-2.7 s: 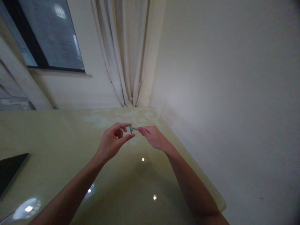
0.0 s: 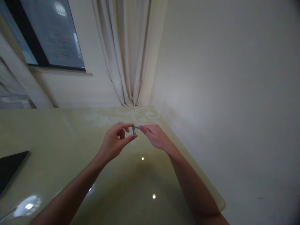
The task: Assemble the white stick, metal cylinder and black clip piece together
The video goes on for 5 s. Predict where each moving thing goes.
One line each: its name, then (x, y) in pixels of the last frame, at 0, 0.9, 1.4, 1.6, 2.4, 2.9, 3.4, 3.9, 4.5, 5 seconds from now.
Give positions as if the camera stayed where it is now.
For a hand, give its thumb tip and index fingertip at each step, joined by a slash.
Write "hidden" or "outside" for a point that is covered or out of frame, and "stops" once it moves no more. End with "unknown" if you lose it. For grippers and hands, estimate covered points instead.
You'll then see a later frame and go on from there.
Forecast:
white toothbrush: (140, 128) (139, 130) (140, 129) (139, 130) (139, 131) (153, 120) (167, 124) (163, 131) (160, 134) (161, 134)
green and black razor cartridge: (134, 131) (134, 130) (133, 130) (133, 130) (133, 130) (135, 133) (147, 136) stops
left hand: (136, 135)/(134, 126) (136, 134)/(134, 126) (136, 134)/(133, 126) (136, 134)/(134, 125) (136, 134)/(133, 126) (138, 137)/(135, 130) (150, 139)/(147, 134) (151, 136)/(148, 132) stops
right hand: (138, 126)/(143, 137) (138, 127)/(145, 138) (138, 126)/(146, 137) (138, 127)/(145, 138) (136, 129)/(143, 140) (151, 116)/(149, 127) (166, 125)/(162, 127) (161, 132)/(161, 131) (159, 133)/(160, 132) (158, 130)/(158, 129)

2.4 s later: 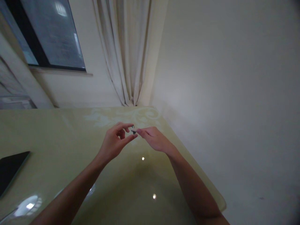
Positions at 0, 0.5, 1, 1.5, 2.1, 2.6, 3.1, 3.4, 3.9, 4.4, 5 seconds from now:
white toothbrush: (140, 131) (153, 120) (168, 124) (163, 131) (161, 134) (161, 134) (162, 135) (162, 135) stops
green and black razor cartridge: (134, 130) (136, 133) (147, 136) (149, 133) (149, 134) (149, 134) (149, 135) (150, 134) (150, 135) (123, 138) (113, 141)
left hand: (136, 134)/(134, 126) (138, 137)/(135, 130) (150, 139)/(147, 134) (151, 136)/(149, 132) (151, 138)/(148, 133) (151, 137)/(149, 133) (139, 138)/(136, 141) (113, 148)/(109, 151) (110, 145)/(108, 154) (110, 148)/(110, 151) (110, 147)/(106, 142)
right hand: (137, 129)/(143, 140) (152, 116)/(150, 127) (166, 125)/(162, 127) (161, 132)/(161, 131) (160, 133)/(160, 132) (158, 130)/(158, 129) (158, 130)/(159, 130) (152, 133)/(154, 133) (152, 136)/(152, 135) (124, 140)/(126, 138) (145, 132)/(147, 131)

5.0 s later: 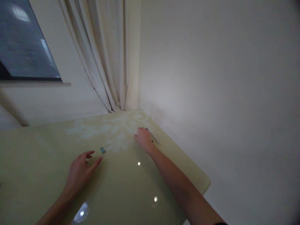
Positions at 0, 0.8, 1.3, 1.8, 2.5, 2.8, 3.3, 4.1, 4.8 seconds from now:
white toothbrush: (154, 136) (154, 136) (154, 136) (154, 136) (125, 144) stops
silver and black razor handle: (150, 138) (137, 137) (115, 146) stops
dark razor cartridge: (138, 131) (132, 132) (111, 140) stops
left hand: (101, 157)/(95, 153) (100, 151)/(98, 148) (101, 153)/(98, 150) (103, 153)/(98, 148) (103, 152)/(100, 148) (103, 151)/(101, 147) (100, 143)/(97, 151) (110, 143)/(108, 153) (117, 150)/(114, 156)
right hand: (136, 135)/(138, 133) (137, 139)/(137, 139) (114, 147)/(116, 147) (154, 135)/(154, 134) (125, 143)/(124, 143) (125, 144)/(125, 143) (130, 139)/(132, 142) (131, 138)/(138, 142) (129, 139)/(136, 143)

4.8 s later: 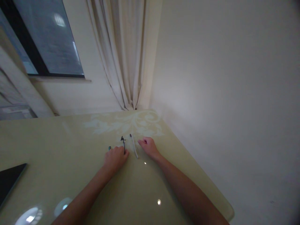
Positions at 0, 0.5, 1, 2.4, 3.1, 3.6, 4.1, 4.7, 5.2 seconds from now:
silver and black razor handle: (124, 147) (139, 135) (143, 130) (140, 139) (140, 139) (141, 138) (141, 138) (163, 125) (166, 120)
dark razor cartridge: (122, 138) (138, 124) (136, 127) (133, 138) (133, 138) (136, 138) (136, 139) (158, 143) (160, 138)
left hand: (126, 149)/(122, 155) (137, 144)/(133, 149) unknown
right hand: (139, 140)/(145, 145) (135, 131)/(135, 138) (138, 130)/(139, 138) (138, 138)/(142, 149) (138, 138)/(144, 148) (139, 138)/(142, 149) (139, 137)/(144, 149) (158, 117)/(158, 131) (161, 114)/(160, 128)

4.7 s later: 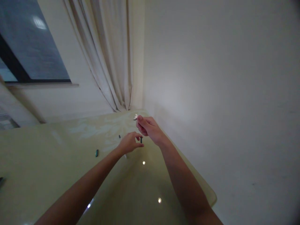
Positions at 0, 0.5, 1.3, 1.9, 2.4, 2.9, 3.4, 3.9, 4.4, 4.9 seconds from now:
white toothbrush: (122, 146) (122, 146) (117, 151) (109, 152) stops
silver and black razor handle: (140, 121) (143, 117) (140, 119) (132, 128) (127, 134) (127, 134) (126, 133) (127, 135) (126, 135) (119, 134)
green and black razor cartridge: (97, 153) (97, 153) (97, 153) (97, 153) (96, 151) (102, 139) (106, 137) (107, 137) (107, 138) (97, 134)
left hand: (143, 145)/(142, 140) (147, 139)/(145, 138) (121, 147)/(123, 148) (102, 149)/(102, 144) (100, 155)/(100, 152) (112, 144)/(113, 134) (114, 142)/(113, 128) (115, 137)/(115, 145) (115, 138)/(116, 142) (109, 139)/(113, 129)
right hand: (138, 115)/(142, 129) (142, 111)/(144, 125) (138, 112)/(142, 126) (128, 121)/(131, 134) (123, 128)/(124, 140) (114, 138)/(116, 140) (114, 139)/(115, 140) (115, 142)/(119, 140) (115, 142)/(119, 139) (117, 133)/(115, 142)

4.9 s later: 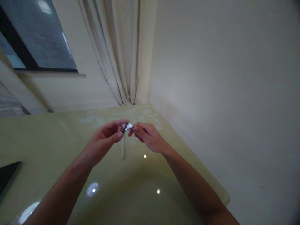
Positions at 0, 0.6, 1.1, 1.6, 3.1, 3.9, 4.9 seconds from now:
white toothbrush: (123, 146) (123, 146) (123, 146) (123, 146) (123, 146) (125, 145) (137, 132)
silver and black razor handle: (135, 128) (134, 129) (134, 130) (135, 131) (153, 118) (161, 132) (160, 134)
green and black razor cartridge: (125, 128) (125, 128) (125, 129) (126, 130) (145, 114) (156, 126) (158, 126)
left hand: (125, 133)/(127, 123) (126, 133)/(128, 123) (126, 134)/(127, 123) (128, 136)/(128, 123) (126, 133)/(123, 136) (126, 147)/(122, 153) (137, 136)/(135, 146)
right hand: (134, 127)/(129, 137) (133, 129)/(128, 138) (133, 130)/(127, 138) (133, 131)/(135, 141) (147, 119)/(150, 120) (157, 129)/(159, 130) (146, 119)/(145, 127)

